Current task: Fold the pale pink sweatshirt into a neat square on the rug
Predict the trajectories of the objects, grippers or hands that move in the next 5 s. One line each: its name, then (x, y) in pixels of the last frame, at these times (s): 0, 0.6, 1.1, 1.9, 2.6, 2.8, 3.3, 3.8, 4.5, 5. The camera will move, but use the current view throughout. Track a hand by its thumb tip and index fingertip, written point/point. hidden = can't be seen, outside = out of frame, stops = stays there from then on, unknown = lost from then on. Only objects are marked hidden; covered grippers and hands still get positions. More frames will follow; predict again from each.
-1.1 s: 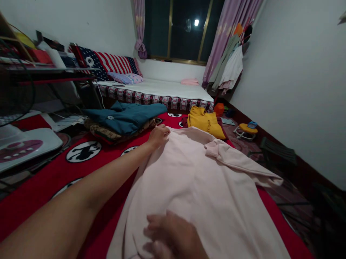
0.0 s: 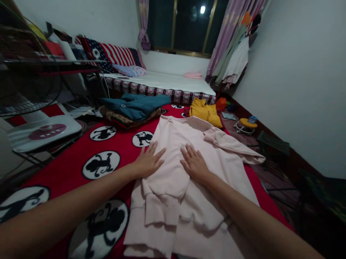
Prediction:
pale pink sweatshirt: (190, 176) (193, 169) (189, 172) (189, 182) (181, 175) (175, 172) (179, 164) (179, 161) (174, 167) (173, 163)
left hand: (163, 160)/(165, 149) (182, 164)/(185, 154) (182, 166)/(188, 162) (176, 152)/(181, 143) (173, 102)/(174, 104) (163, 105)/(164, 107) (176, 140)/(178, 139) (183, 151)/(184, 147) (130, 129)/(129, 123) (133, 119)/(131, 120)
right hand: (181, 161)/(182, 149) (225, 148)/(227, 146) unknown

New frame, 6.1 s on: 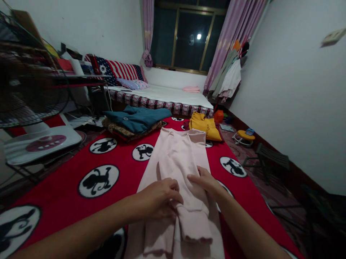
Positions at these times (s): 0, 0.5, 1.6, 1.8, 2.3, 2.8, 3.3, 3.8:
pale pink sweatshirt: (180, 180) (180, 180) (178, 173) (184, 180) (183, 175) (182, 171) (182, 171) (178, 174)
left hand: (173, 216)/(183, 208) (174, 211)/(182, 209) (185, 221)/(190, 218) (185, 174)/(188, 170) (178, 170)/(179, 170) (174, 170)/(175, 171) (173, 167)/(173, 168) (168, 158)/(170, 155)
right hand: (188, 176)/(187, 169) (190, 175)/(188, 171) (200, 165)/(197, 162) (206, 146)/(208, 145) (204, 132)/(205, 135) (201, 134)/(203, 134) (202, 132)/(200, 127) (192, 143)/(191, 142)

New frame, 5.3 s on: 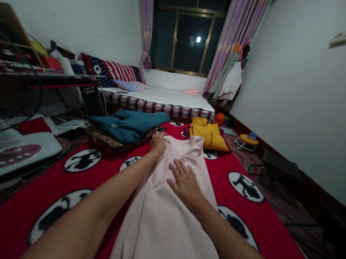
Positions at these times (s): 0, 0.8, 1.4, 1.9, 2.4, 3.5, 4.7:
pale pink sweatshirt: (172, 196) (174, 232) (176, 234) (181, 202) (176, 188) (177, 178) (174, 178)
left hand: (166, 141)/(168, 135) (125, 221)/(144, 210) outside (147, 200)/(148, 197) (148, 194)/(142, 171) (179, 161)/(176, 149) (154, 177)/(153, 162)
right hand: (167, 180)/(168, 165) (216, 230)/(199, 213) outside/(192, 253) unknown

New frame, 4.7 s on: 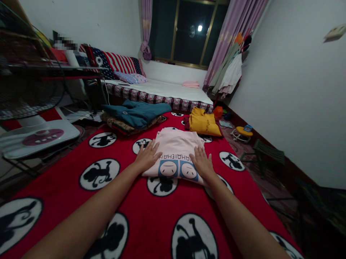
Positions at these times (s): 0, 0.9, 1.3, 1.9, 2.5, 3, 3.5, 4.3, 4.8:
pale pink sweatshirt: (176, 155) (178, 153) (177, 153) (177, 154) (180, 158) (183, 151) (175, 133) (188, 165) (187, 166)
left hand: (160, 153)/(159, 143) (183, 180)/(180, 157) (172, 176)/(172, 157) (144, 167)/(144, 163) (157, 165)/(159, 154) (158, 170)/(158, 156) (176, 140)/(183, 133) (192, 175)/(195, 169) (188, 166)/(186, 153)
right hand: (191, 154)/(195, 147) (178, 167)/(179, 154) (183, 174)/(182, 159) (181, 175)/(181, 164) (157, 141)/(163, 139) (156, 144)/(157, 139) (177, 105)/(177, 110) (212, 150)/(212, 146) (210, 149)/(210, 147)

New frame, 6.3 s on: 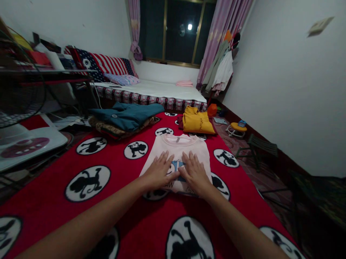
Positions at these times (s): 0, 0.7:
left hand: (178, 172)/(173, 156) (150, 162)/(150, 157)
right hand: (181, 167)/(182, 154) (206, 165)/(209, 159)

